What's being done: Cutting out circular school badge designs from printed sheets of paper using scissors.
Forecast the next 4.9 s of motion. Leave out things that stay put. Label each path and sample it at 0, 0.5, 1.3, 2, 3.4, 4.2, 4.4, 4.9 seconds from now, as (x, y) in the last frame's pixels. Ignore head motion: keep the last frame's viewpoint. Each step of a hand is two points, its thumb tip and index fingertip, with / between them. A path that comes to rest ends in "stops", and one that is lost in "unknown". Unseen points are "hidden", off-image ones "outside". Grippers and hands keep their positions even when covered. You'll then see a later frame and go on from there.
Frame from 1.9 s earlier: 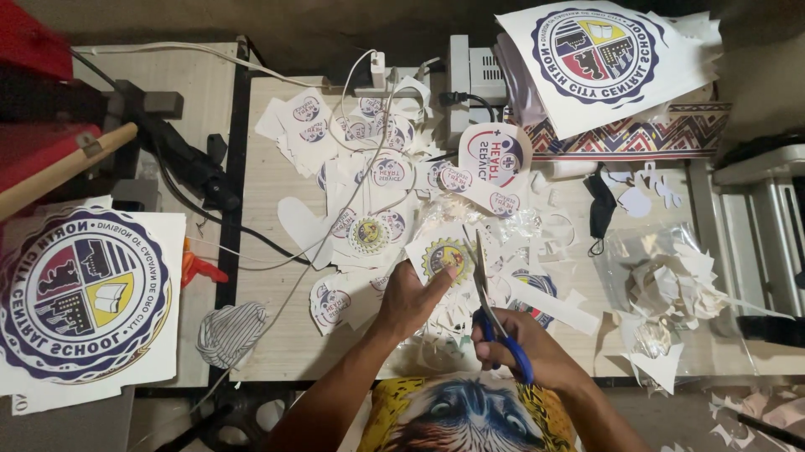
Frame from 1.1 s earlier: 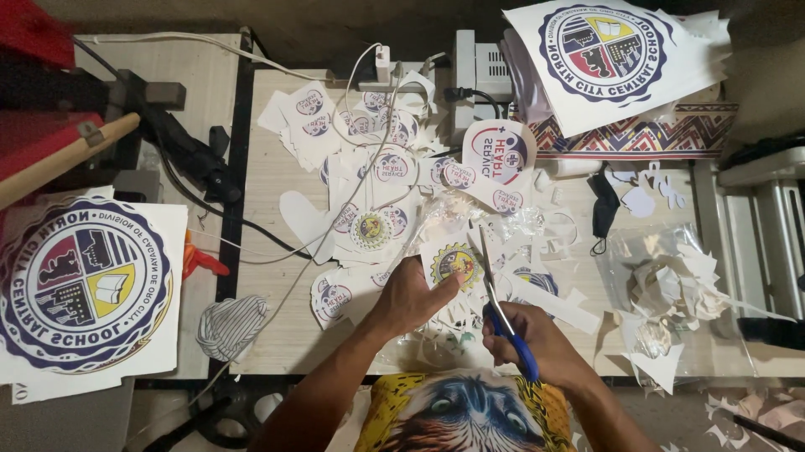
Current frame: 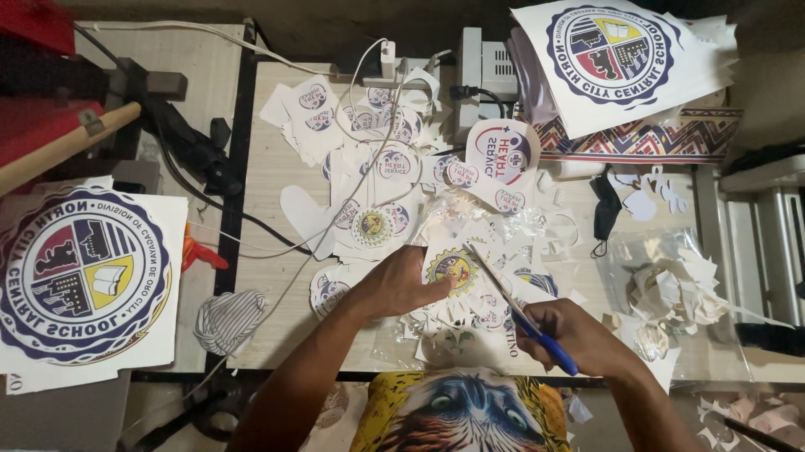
blue-handled scissors: (516, 310) (511, 304) (488, 302) (488, 302) (518, 310) (487, 305) stops
yellow round paper badge: (452, 271) (463, 251) (459, 256) (460, 256) (450, 263) (448, 232) (460, 241) (467, 257)
left hand: (451, 283)/(443, 266) (450, 262)/(454, 264) (466, 261)/(466, 275) (467, 260)/(468, 276) (455, 268)/(460, 272) (469, 252)/(468, 275) (460, 246)/(466, 272) (470, 267)/(469, 290)
right hand: (523, 351)/(528, 347) (503, 342)/(508, 338) (470, 337)/(474, 332) (474, 336)/(477, 334) (518, 346)/(528, 346) (472, 334)/(479, 339) stops

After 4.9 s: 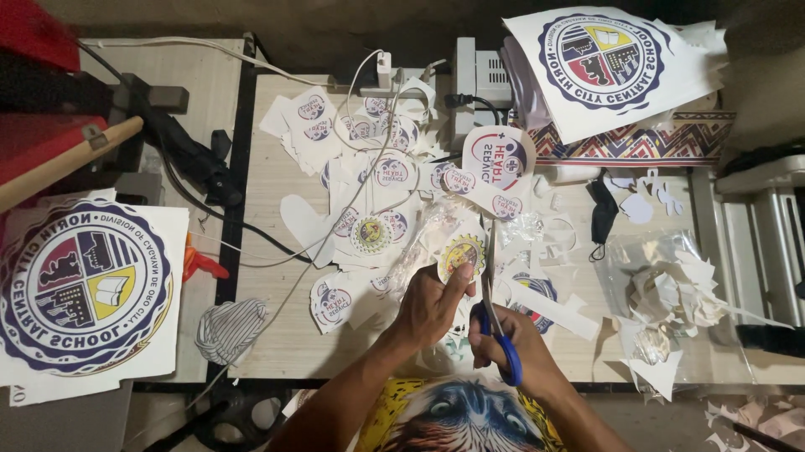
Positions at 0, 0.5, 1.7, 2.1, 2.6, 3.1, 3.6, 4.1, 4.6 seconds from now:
blue-handled scissors: (488, 305) (496, 306) (518, 305) (485, 308) (489, 303) (495, 304) (506, 309) (516, 308) (526, 311)
yellow round paper badge: (462, 259) (461, 256) (451, 257) (441, 238) (459, 253) (458, 254) (456, 256) (454, 261) (451, 266)
left hand: (464, 268)/(465, 292) (462, 265)/(459, 295) (454, 267)/(449, 288) (465, 251)/(464, 262) (466, 256)/(464, 283) (462, 255)/(460, 284) (461, 260)/(456, 288) (460, 266)/(458, 289) (457, 271)/(458, 292)
right hand: (471, 338)/(475, 337) (483, 336)/(489, 340) (517, 343)/(526, 349) (473, 342)/(478, 344) (470, 335)/(474, 331) (484, 335)/(488, 337) (495, 338)/(502, 340) (513, 343)/(517, 347) (527, 345)/(546, 351)

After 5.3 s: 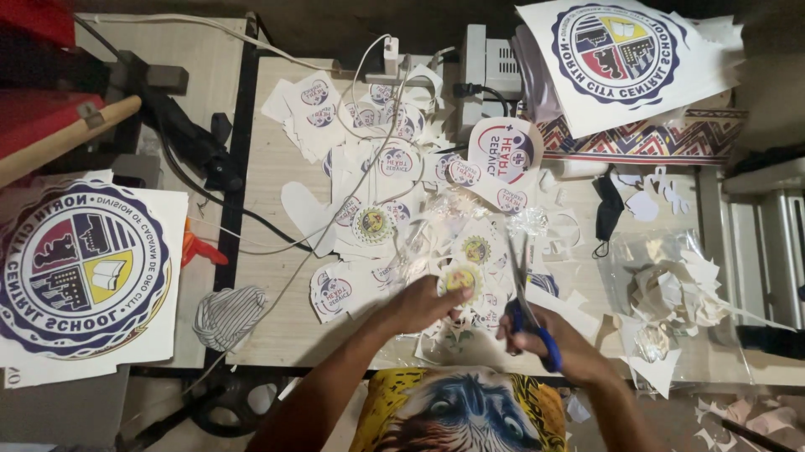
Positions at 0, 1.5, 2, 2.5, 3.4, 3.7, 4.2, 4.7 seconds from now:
blue-handled scissors: (523, 303) (516, 290) (523, 289) (523, 285) (523, 284) (537, 282) (525, 276) (490, 313)
yellow round paper badge: (459, 281) (372, 229) stops
yellow round paper badge: (475, 249) (475, 249) (475, 249) (479, 246) (479, 237) (484, 243) (480, 291) (452, 259)
left hand: (467, 288)/(465, 296) (470, 269)/(469, 262) (482, 263)/(471, 237) (474, 248)/(466, 246) (466, 233)/(463, 230) (468, 243)/(462, 251) (484, 299)/(491, 291) (451, 266)/(459, 262)
right hand: (513, 339)/(504, 329) (502, 308)/(508, 310) (505, 304)/(511, 308) (506, 300)/(514, 308) (506, 298)/(515, 304) (519, 287)/(515, 289) (497, 297)/(504, 283) (466, 354)/(473, 341)

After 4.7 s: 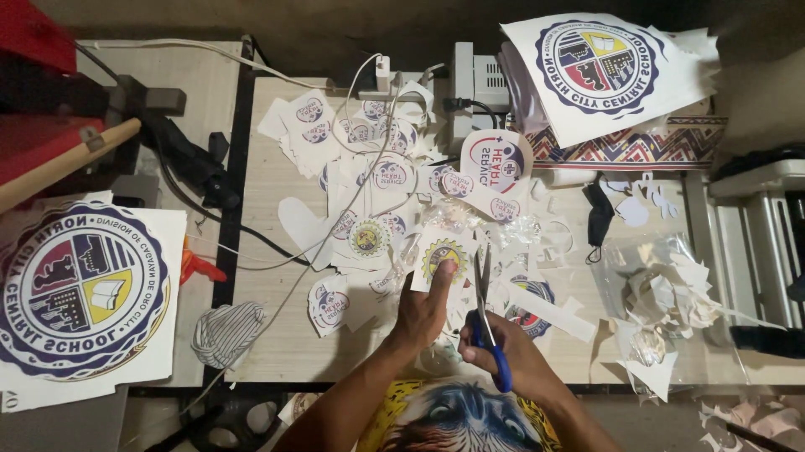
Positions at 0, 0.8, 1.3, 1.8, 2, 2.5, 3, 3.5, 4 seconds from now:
blue-handled scissors: (483, 313) (483, 313) (490, 313) (500, 316) (506, 318) (515, 320) (486, 316) stops
left hand: (443, 268)/(452, 264) (462, 276)/(462, 276) (450, 288)/(462, 269) (431, 294)/(458, 270) (436, 291)/(461, 272) (425, 292)/(458, 274) (483, 294)/(474, 278) (462, 271)/(464, 278) (467, 285)/(469, 270)
right hand: (461, 353)/(467, 341) (462, 349)/(469, 346) (477, 346)/(486, 349) (494, 352)/(502, 354) (499, 354)/(509, 355) (514, 357)/(524, 357) (471, 345)/(477, 350) (468, 349)/(472, 347) (470, 350)/(471, 343)

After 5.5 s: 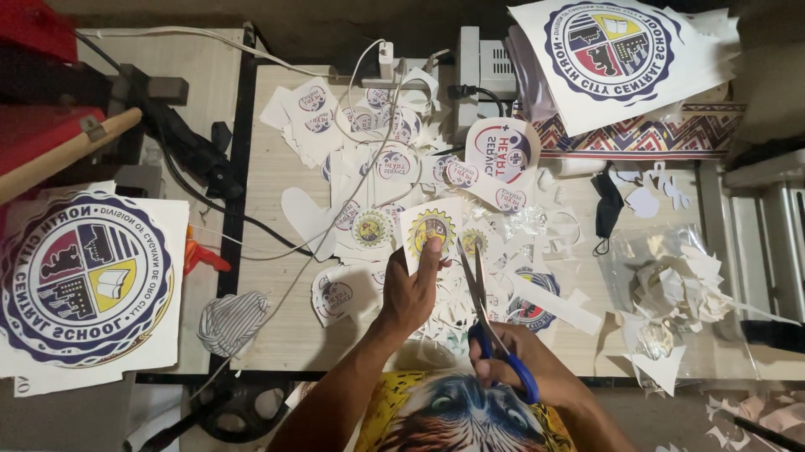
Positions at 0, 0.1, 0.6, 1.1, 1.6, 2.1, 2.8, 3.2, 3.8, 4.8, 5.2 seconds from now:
blue-handled scissors: (483, 321) (482, 319) (489, 304) (489, 304) (498, 305) (510, 309) (524, 312) (525, 308) (479, 308) (489, 302) (499, 304)
yellow round paper badge: (431, 235) (435, 236) (461, 259) (463, 263) (459, 260) (455, 261) (453, 264) (451, 256) (444, 248) (454, 255) (451, 260)
left hand: (435, 241)/(443, 241) (439, 244)/(446, 241) (465, 267)/(469, 278) (468, 278)/(468, 280) (461, 287)/(469, 266) (451, 287)/(458, 266) (445, 287)/(454, 275) (445, 270)/(443, 272) (447, 248)/(454, 264) (461, 260)/(459, 282) (459, 261)/(454, 285)
right hand: (476, 368)/(477, 358) (474, 366)/(476, 357) (476, 341)/(476, 332) (474, 341)/(478, 338) (485, 338)/(492, 339) (502, 343)/(507, 341) (523, 345)/(538, 350) (522, 343)/(535, 345) (463, 344)/(472, 346) (479, 337)/(484, 336) (492, 342)/(495, 339)

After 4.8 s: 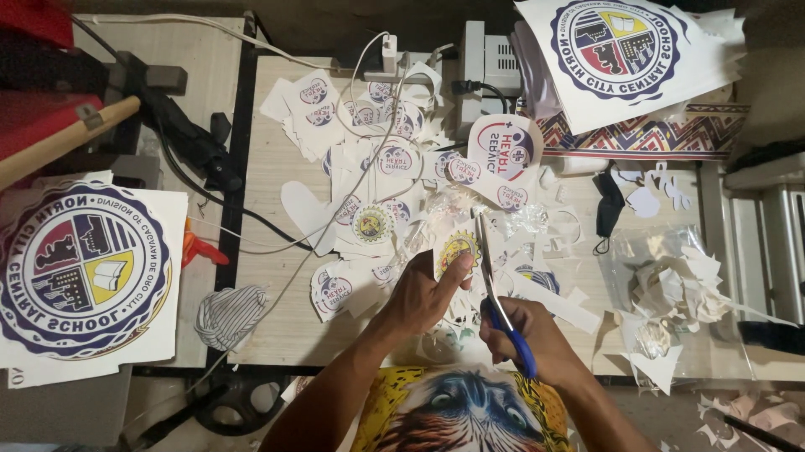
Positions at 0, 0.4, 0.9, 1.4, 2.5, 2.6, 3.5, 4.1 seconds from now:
blue-handled scissors: (492, 300) (501, 302) (515, 306) (529, 310) (490, 298) (492, 298) (510, 306) (525, 309)
yellow round paper badge: (458, 252) (455, 257) (454, 262) (451, 267) (464, 253) (464, 254) (459, 257) (457, 260)
left hand: (466, 258)/(462, 279) (463, 258)/(458, 282) (464, 264)/(458, 285) (462, 274)/(458, 289) (471, 260)/(468, 283) (471, 261)/(467, 286) (465, 261)/(463, 279) (462, 268)/(456, 288)
right hand: (481, 335)/(486, 333) (494, 340)/(497, 337) (515, 344)/(527, 344) (531, 346)/(539, 345) (474, 335)/(478, 332) (477, 336)/(481, 334) (501, 339)/(506, 337) (524, 343)/(539, 348)

